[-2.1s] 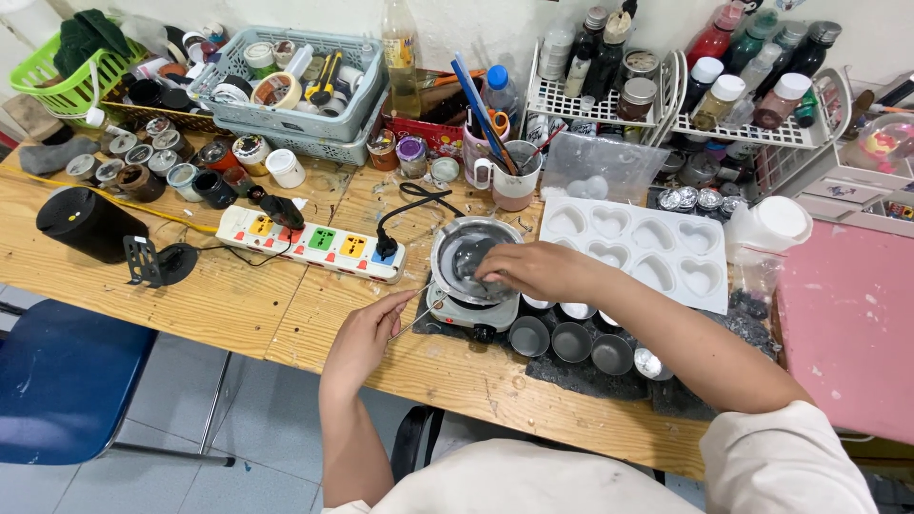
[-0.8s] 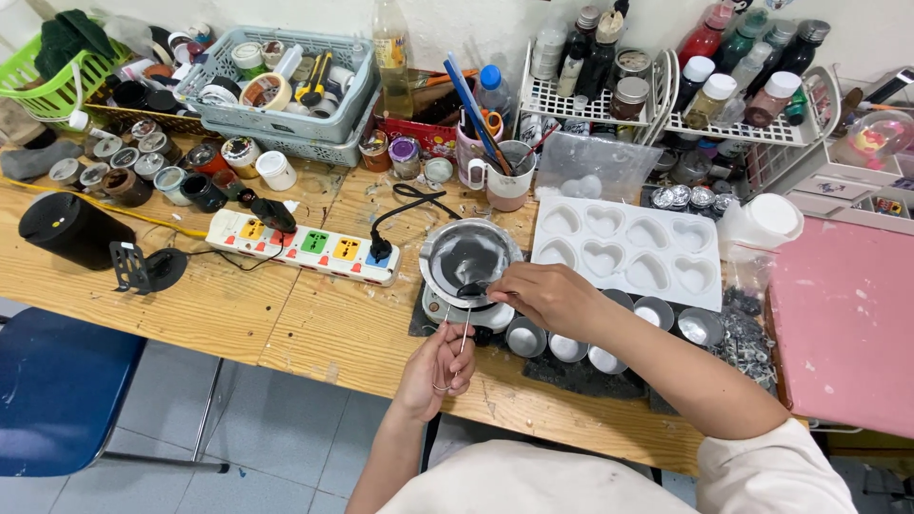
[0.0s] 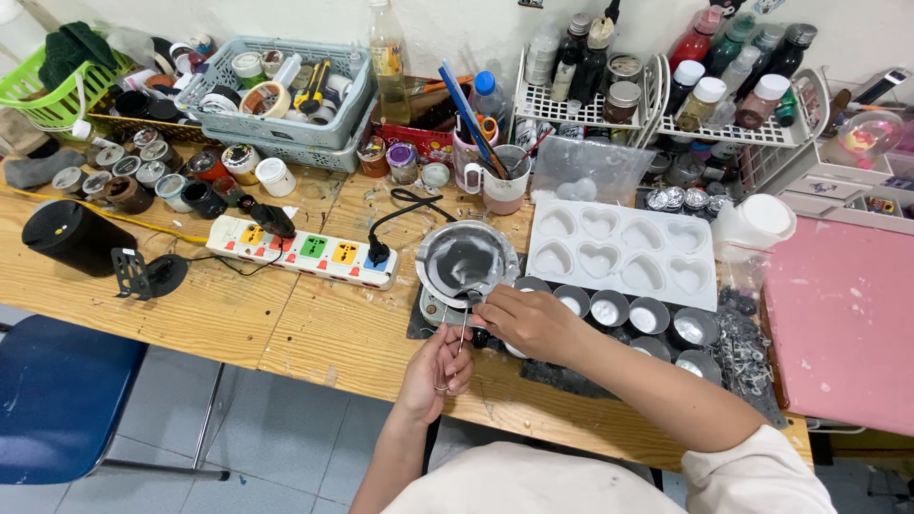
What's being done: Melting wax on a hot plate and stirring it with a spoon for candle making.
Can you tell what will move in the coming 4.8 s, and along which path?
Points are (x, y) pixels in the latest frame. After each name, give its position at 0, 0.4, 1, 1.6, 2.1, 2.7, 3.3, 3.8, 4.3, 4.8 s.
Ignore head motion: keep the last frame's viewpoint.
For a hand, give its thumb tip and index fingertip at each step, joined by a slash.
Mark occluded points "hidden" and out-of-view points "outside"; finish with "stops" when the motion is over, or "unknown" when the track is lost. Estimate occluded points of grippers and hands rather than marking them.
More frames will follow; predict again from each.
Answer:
dark wax-coated spoon: (476, 301) (478, 300) (476, 284) (496, 250) (492, 260) (477, 253) (491, 237) (503, 233) (493, 258) (458, 271)
left hand: (441, 324)/(467, 339) (441, 324)/(469, 338) (442, 325)/(468, 342) (468, 326)/(496, 342) (498, 326)/(534, 333) (499, 322)/(530, 336) stops
right hand: (481, 325)/(484, 314) (480, 327)/(479, 310) (482, 283)/(489, 280) (503, 270)/(502, 255) (492, 291)/(502, 275) (478, 279)/(489, 270) (494, 236)/(502, 233) (510, 225)/(509, 223) (502, 272)/(501, 259) (463, 283)/(480, 273)

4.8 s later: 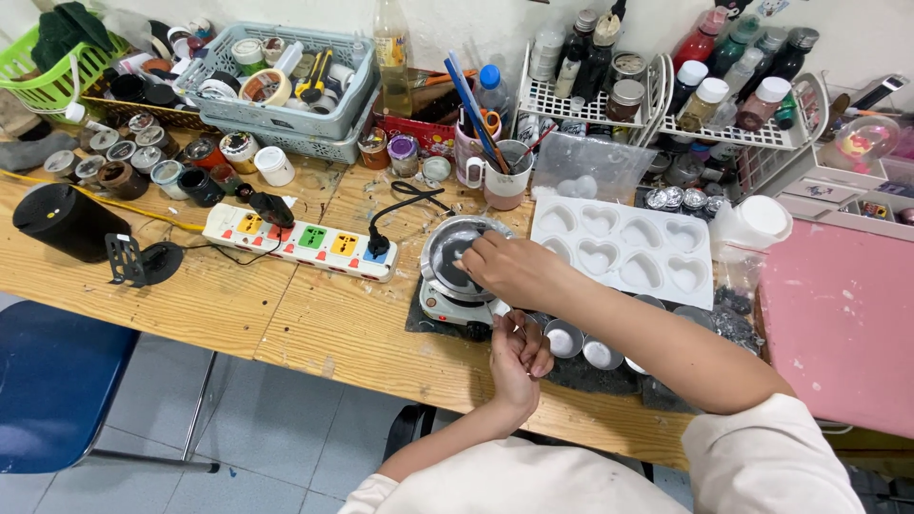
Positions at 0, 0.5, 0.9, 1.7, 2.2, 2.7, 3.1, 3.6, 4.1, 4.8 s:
dark wax-coated spoon: (461, 261) (496, 228) (505, 249) (495, 245) (479, 247) (480, 248) (482, 252) (487, 260) (483, 246) (491, 250)
left hand: (497, 314)/(526, 326) (492, 314)/(520, 329) (471, 315)/(493, 335) (445, 312)/(462, 334) stops
right hand: (466, 273)/(483, 264) (503, 220)/(507, 219) (518, 263)/(512, 249) (509, 275)/(499, 252) (494, 258)/(485, 245) (489, 262)/(485, 249) (495, 269)/(494, 259) (512, 279)/(497, 267) (505, 251)/(492, 249) (505, 233)/(495, 246)

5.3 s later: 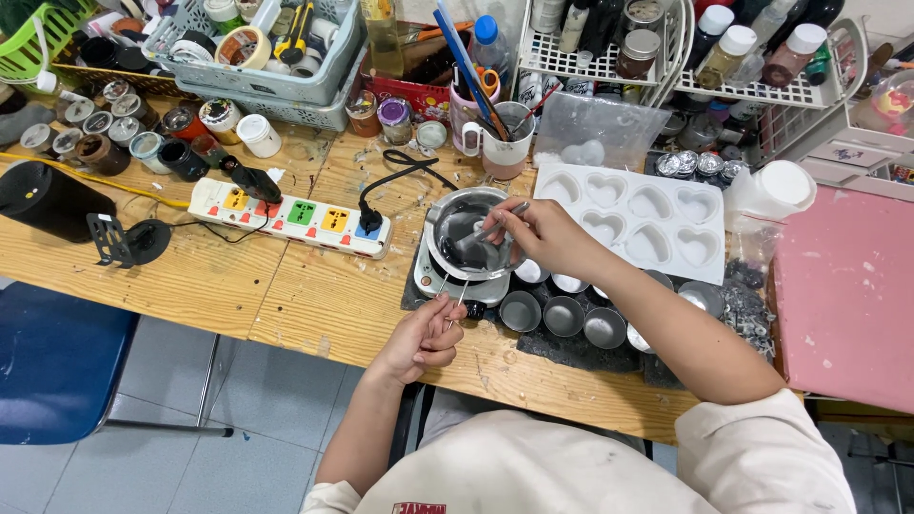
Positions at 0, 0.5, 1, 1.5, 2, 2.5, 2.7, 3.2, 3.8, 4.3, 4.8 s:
dark wax-coated spoon: (488, 230) (492, 231) (499, 226) (509, 198) (496, 238) (496, 226) (490, 221) (492, 207) (484, 213) (497, 242) (485, 232)
left hand: (443, 293)/(452, 320) (442, 293)/(456, 319) (444, 292)/(459, 318) (445, 294)/(460, 321) (471, 301)/(494, 325) (472, 301)/(493, 324) (473, 301)/(493, 324) (472, 302)/(493, 327) (472, 301)/(493, 326) stops
right hand: (499, 216)/(489, 227) (504, 215)/(495, 227) (512, 213)/(500, 218) (546, 207)/(537, 201) (496, 274)/(497, 244) (488, 259)/(490, 238) (495, 251)/(495, 231) (502, 214)/(508, 212) (496, 227)/(502, 220) (503, 284)/(500, 251) (488, 272)/(491, 252)

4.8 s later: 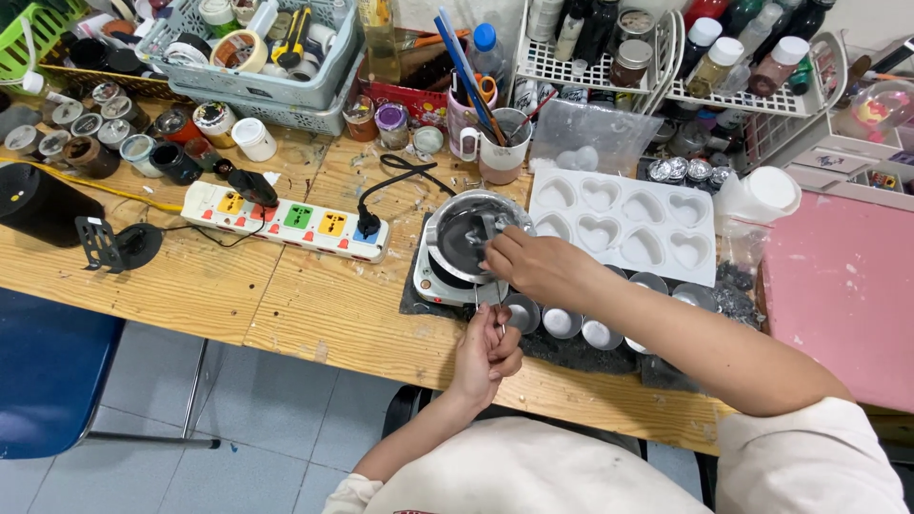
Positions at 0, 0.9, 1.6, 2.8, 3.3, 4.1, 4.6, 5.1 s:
dark wax-coated spoon: (491, 236) (492, 223) (499, 222) (494, 232) (511, 214) (502, 243) (483, 217) (501, 202)
left hand: (480, 302)/(504, 324) (479, 301)/(501, 325) (477, 301)/(502, 324) (501, 294)/(530, 313) (500, 295)/(528, 316) (510, 301)/(537, 331) (507, 299)/(534, 319) (502, 299)/(530, 318)
right hand: (494, 274)/(497, 255) (497, 233)/(501, 225) (507, 240)/(506, 229) (490, 264)/(504, 250) (519, 197)/(520, 193) (500, 276)/(511, 250) (481, 224)/(502, 224) (503, 182)/(510, 199)

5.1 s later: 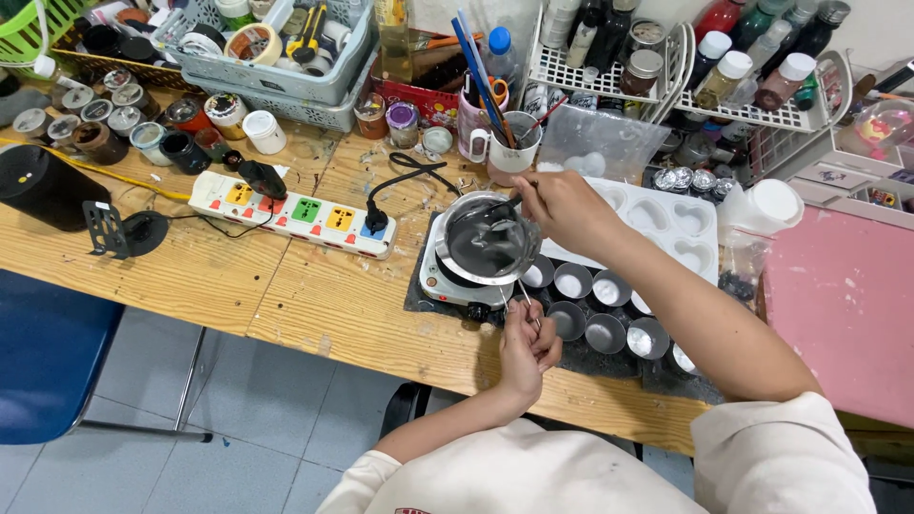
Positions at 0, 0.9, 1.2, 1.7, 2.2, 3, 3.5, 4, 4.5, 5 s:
dark wax-coated spoon: (511, 203) (495, 234) (514, 238) (530, 253) (520, 257) (507, 262) (519, 258) (532, 235) (540, 227) (541, 247)
left hand: (508, 300)/(535, 321) (511, 303)/(539, 328) (494, 304)/(518, 326) (459, 289)/(469, 316) (450, 285)/(456, 313) (451, 284)/(455, 312) (452, 284)/(456, 310) (471, 300)/(484, 326) (468, 304)/(483, 333) (458, 305)/(477, 333)
right hand: (515, 183)/(520, 200) (484, 269)/(497, 253) (529, 257)/(521, 236) (548, 266)/(542, 254) (538, 268)/(530, 257) (514, 289)/(510, 276) (524, 288)/(524, 277) (535, 246)/(541, 239) (563, 233)/(556, 230) (584, 255)/(562, 246)

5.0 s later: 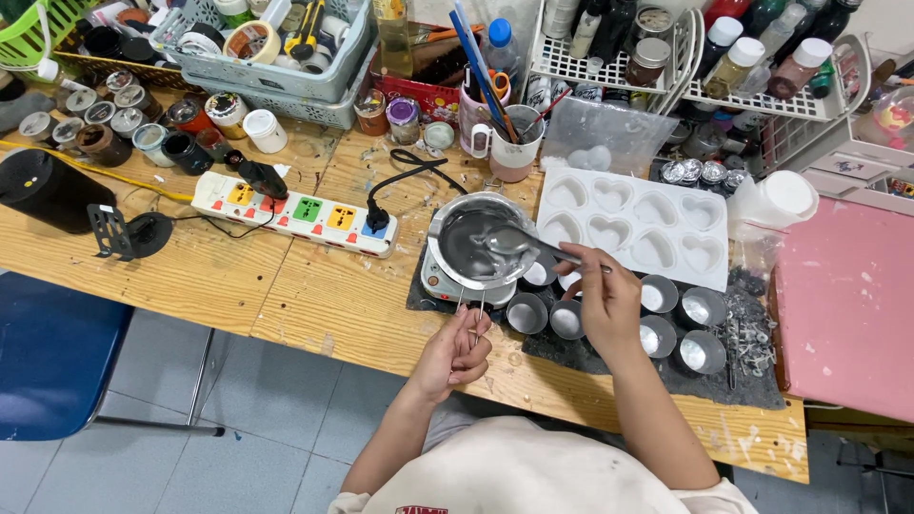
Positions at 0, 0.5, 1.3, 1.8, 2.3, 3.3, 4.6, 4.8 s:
dark wax-coated spoon: (543, 247) (512, 259) (532, 255) (519, 262) (542, 233) (546, 236) (550, 229) (541, 255)
left hand: (459, 306)/(479, 334) (469, 306)/(489, 333) (488, 315)/(509, 327) (502, 323)/(513, 336) stops
right hand: (587, 256)/(565, 246) (531, 266)/(520, 262) (563, 266)/(553, 262) (556, 260)/(540, 259) (575, 254)/(566, 242) (581, 245)/(573, 239) (584, 250)/(577, 244) (571, 271)/(565, 267)

